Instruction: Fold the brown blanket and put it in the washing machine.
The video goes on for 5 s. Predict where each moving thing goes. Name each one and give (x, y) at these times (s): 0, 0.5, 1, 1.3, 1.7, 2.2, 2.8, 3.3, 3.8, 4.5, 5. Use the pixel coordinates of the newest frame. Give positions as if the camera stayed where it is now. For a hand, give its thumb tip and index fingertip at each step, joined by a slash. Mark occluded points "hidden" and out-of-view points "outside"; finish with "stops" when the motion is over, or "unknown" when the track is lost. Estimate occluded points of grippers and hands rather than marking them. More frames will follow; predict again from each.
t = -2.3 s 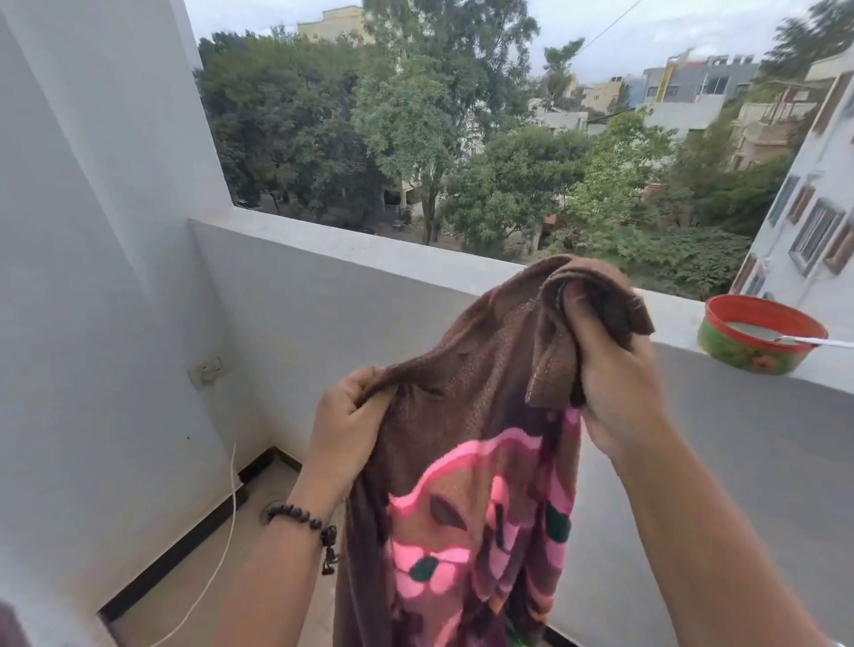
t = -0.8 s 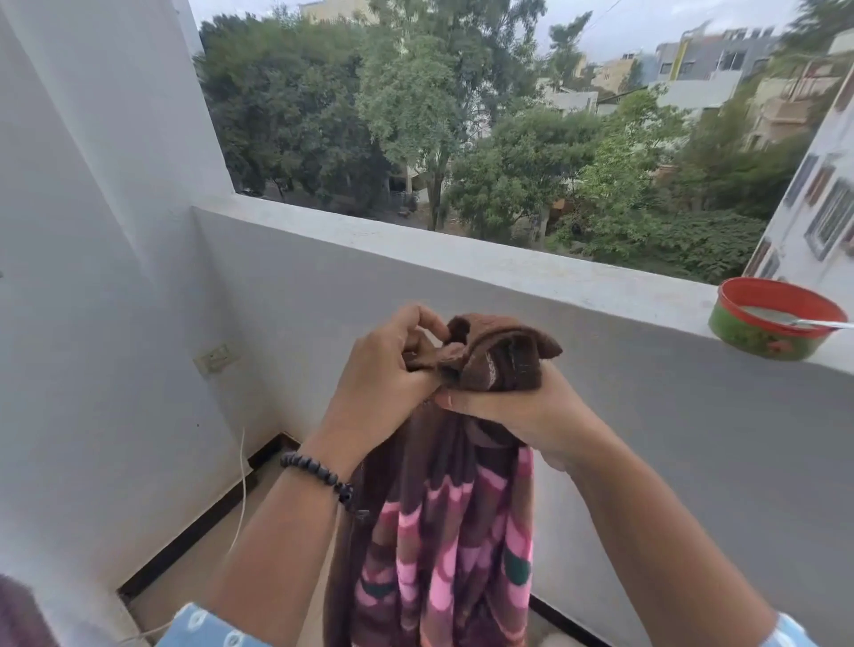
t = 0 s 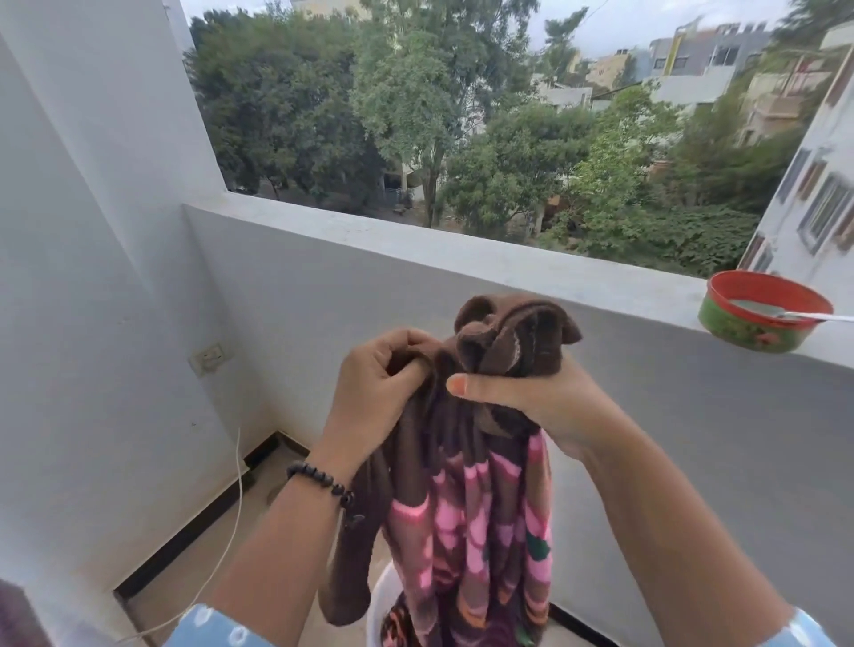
brown and pink floral blanket: (467, 480) (496, 472) (494, 480) (481, 494) (518, 461) (478, 520) (423, 479) (458, 488) (461, 537) (472, 439) (404, 433)
left hand: (428, 360)/(444, 354) (423, 433)/(425, 431) (426, 368)/(436, 377) (459, 381)/(463, 358) (385, 381)/(398, 389) (480, 449)/(463, 309) (405, 361)/(417, 341) (373, 413)/(374, 360) (447, 479)/(444, 374) (376, 401)/(363, 360) (330, 356)/(355, 355)
right hand: (450, 389)/(457, 352) (496, 351)/(513, 328) (482, 391)/(485, 340) (466, 402)/(469, 372) (524, 347)/(532, 319) (424, 474)/(451, 312) (365, 523)/(429, 355) (461, 464)/(452, 418) (451, 483)/(443, 429) (499, 395)/(490, 366) (401, 486)/(442, 366)

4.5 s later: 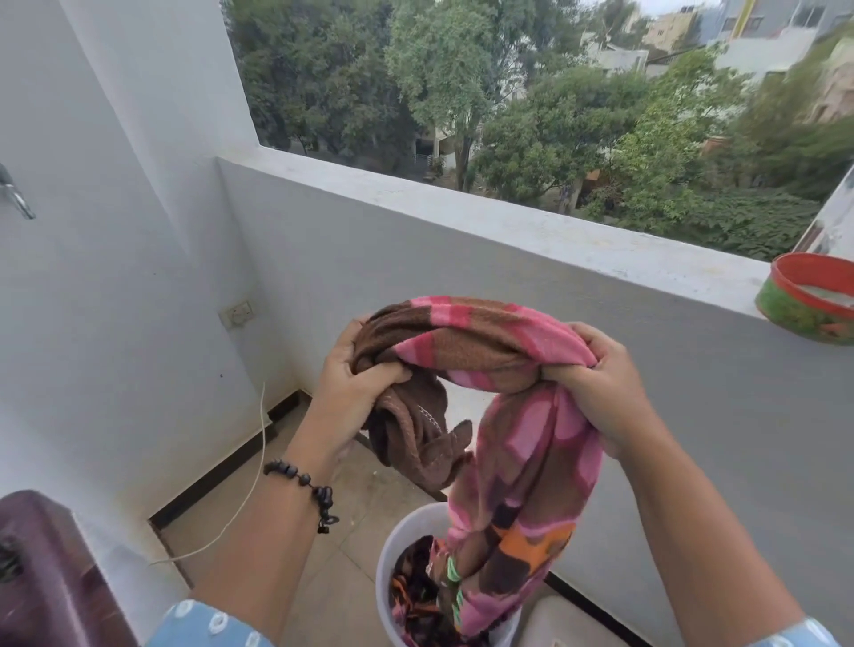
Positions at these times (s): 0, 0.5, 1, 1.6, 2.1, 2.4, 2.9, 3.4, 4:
brown and pink floral blanket: (507, 414) (440, 401) (483, 395) (476, 457) (444, 401) (468, 415) (456, 422) (439, 365) (464, 449)
left hand: (411, 367)/(399, 325) (366, 318)/(394, 318) (465, 407)/(390, 341) (482, 437)/(454, 357) (425, 370)/(377, 344) (457, 447)/(346, 310) (446, 391)/(422, 323) (416, 351)/(357, 304) (469, 456)/(438, 295)
right hand: (539, 371)/(532, 340) (438, 454)/(481, 337) (496, 384)/(523, 336) (487, 446)/(484, 331) (458, 411)/(484, 348) (501, 413)/(496, 328) (477, 420)/(501, 284) (463, 409)/(485, 335) (470, 402)/(440, 350)

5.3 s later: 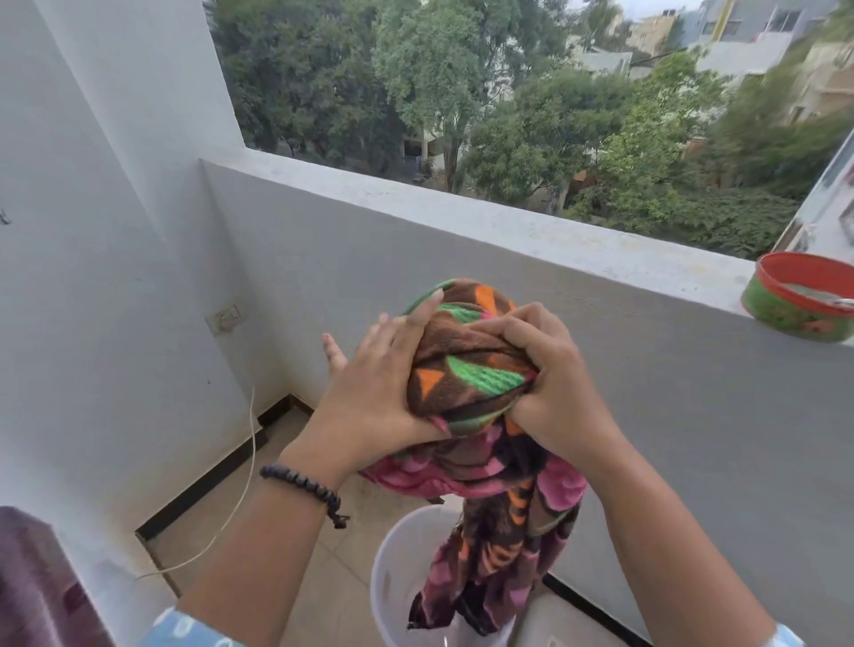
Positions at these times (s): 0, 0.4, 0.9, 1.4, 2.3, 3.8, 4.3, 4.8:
brown and pink floral blanket: (474, 420) (441, 389) (438, 336) (455, 389) (437, 348) (442, 380) (488, 374) (471, 395)
left hand: (477, 430)/(443, 289) (390, 331)/(362, 297) (399, 351)/(344, 317) (459, 431)/(415, 278) (385, 370)/(324, 328) (376, 376)/(340, 339) (476, 462)/(412, 285) (406, 399)/(393, 321)
right hand: (480, 382)/(463, 329) (502, 408)/(554, 277) (479, 376)/(515, 314) (463, 376)/(461, 303) (504, 364)/(535, 306) (505, 396)/(547, 310) (512, 371)/(496, 325) (506, 427)/(538, 279)

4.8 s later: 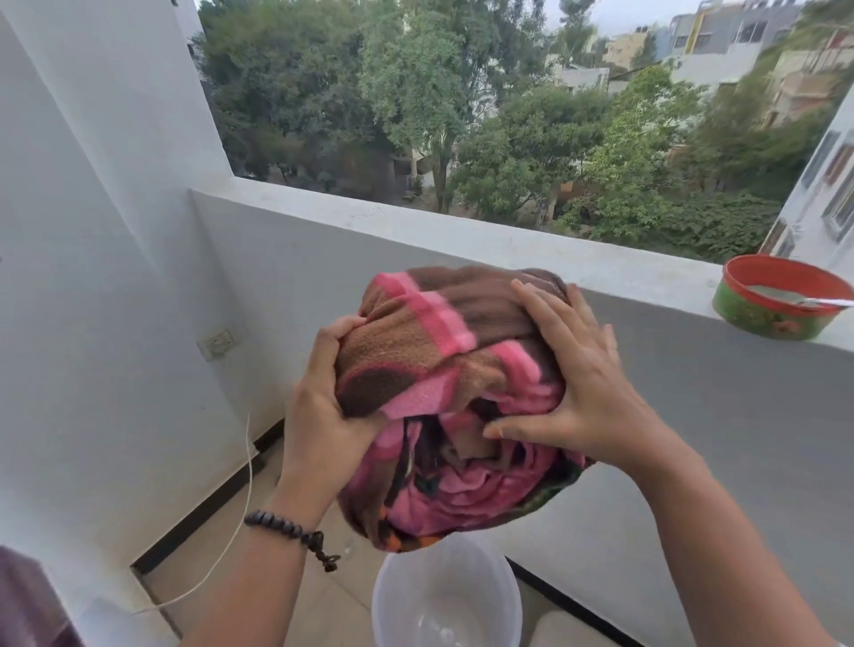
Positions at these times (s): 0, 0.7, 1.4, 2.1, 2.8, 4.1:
brown and pink floral blanket: (454, 400) (484, 409) (503, 394) (341, 559) outside outside
left hand: (392, 407)/(375, 331) (448, 406)/(406, 328) (483, 402)/(421, 330) (282, 631)/(138, 570) unknown
right hand: (488, 429)/(512, 284) (521, 422)/(560, 317) (536, 380)/(578, 297) (391, 488)/(380, 405) outside outside

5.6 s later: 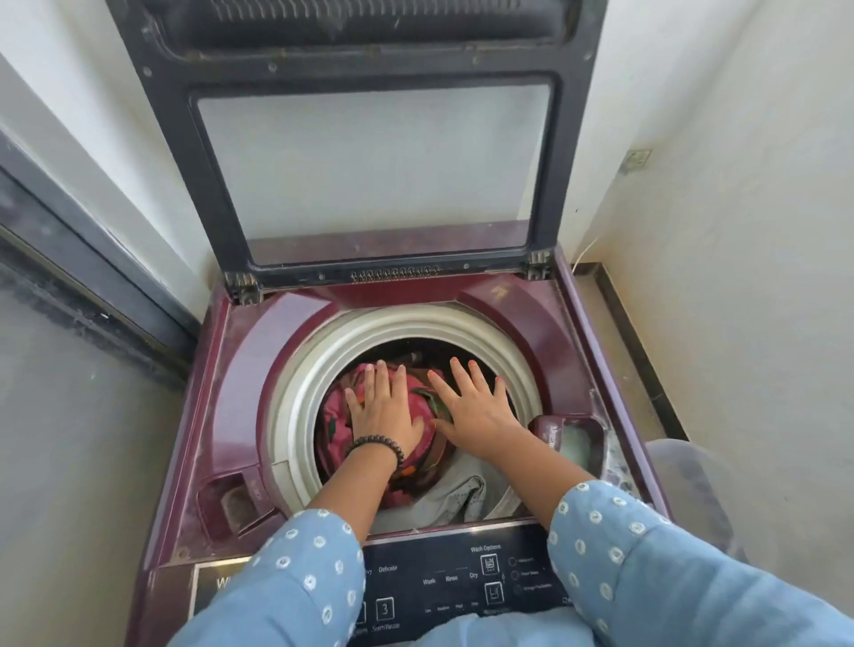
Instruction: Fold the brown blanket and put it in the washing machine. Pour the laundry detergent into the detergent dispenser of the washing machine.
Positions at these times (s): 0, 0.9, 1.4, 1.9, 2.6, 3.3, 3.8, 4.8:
left hand: (420, 412)/(397, 360) (631, 365)/(603, 296) outside outside unknown
right hand: (431, 415)/(432, 367) (656, 377)/(683, 320) outside outside unknown

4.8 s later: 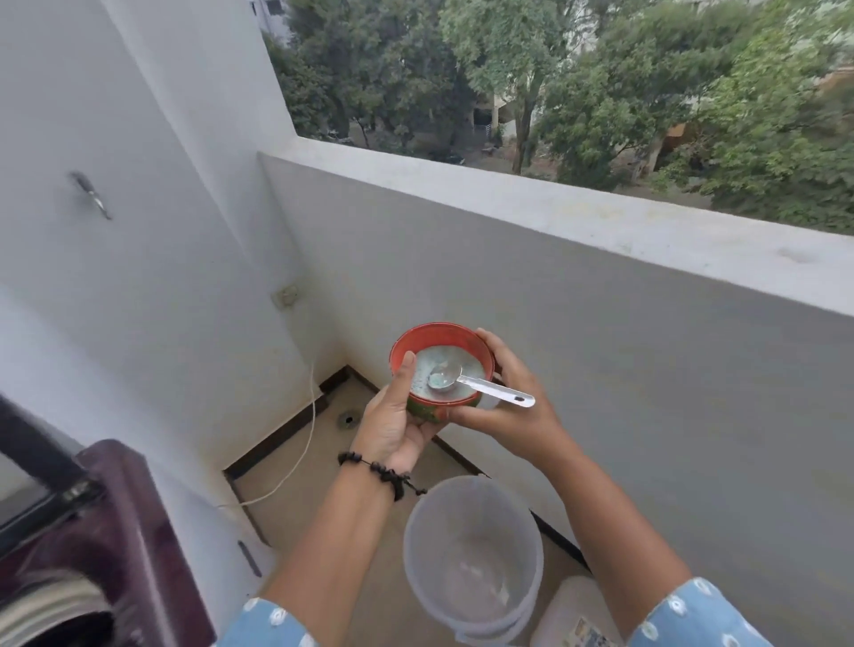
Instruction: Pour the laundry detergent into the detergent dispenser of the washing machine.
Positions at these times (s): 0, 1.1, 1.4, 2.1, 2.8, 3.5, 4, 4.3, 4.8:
red and green detergent bowl: (443, 371) (87, 610) outside outside outside outside outside outside outside
metal spoon: (480, 386) (135, 589) outside outside outside outside outside outside outside
left hand: (417, 354)/(440, 363) (12, 638)/(74, 606) outside outside outside outside outside outside outside
right hand: (436, 413)/(468, 333) (153, 562)/(154, 572) (52, 611)/outside outside outside outside outside outside outside

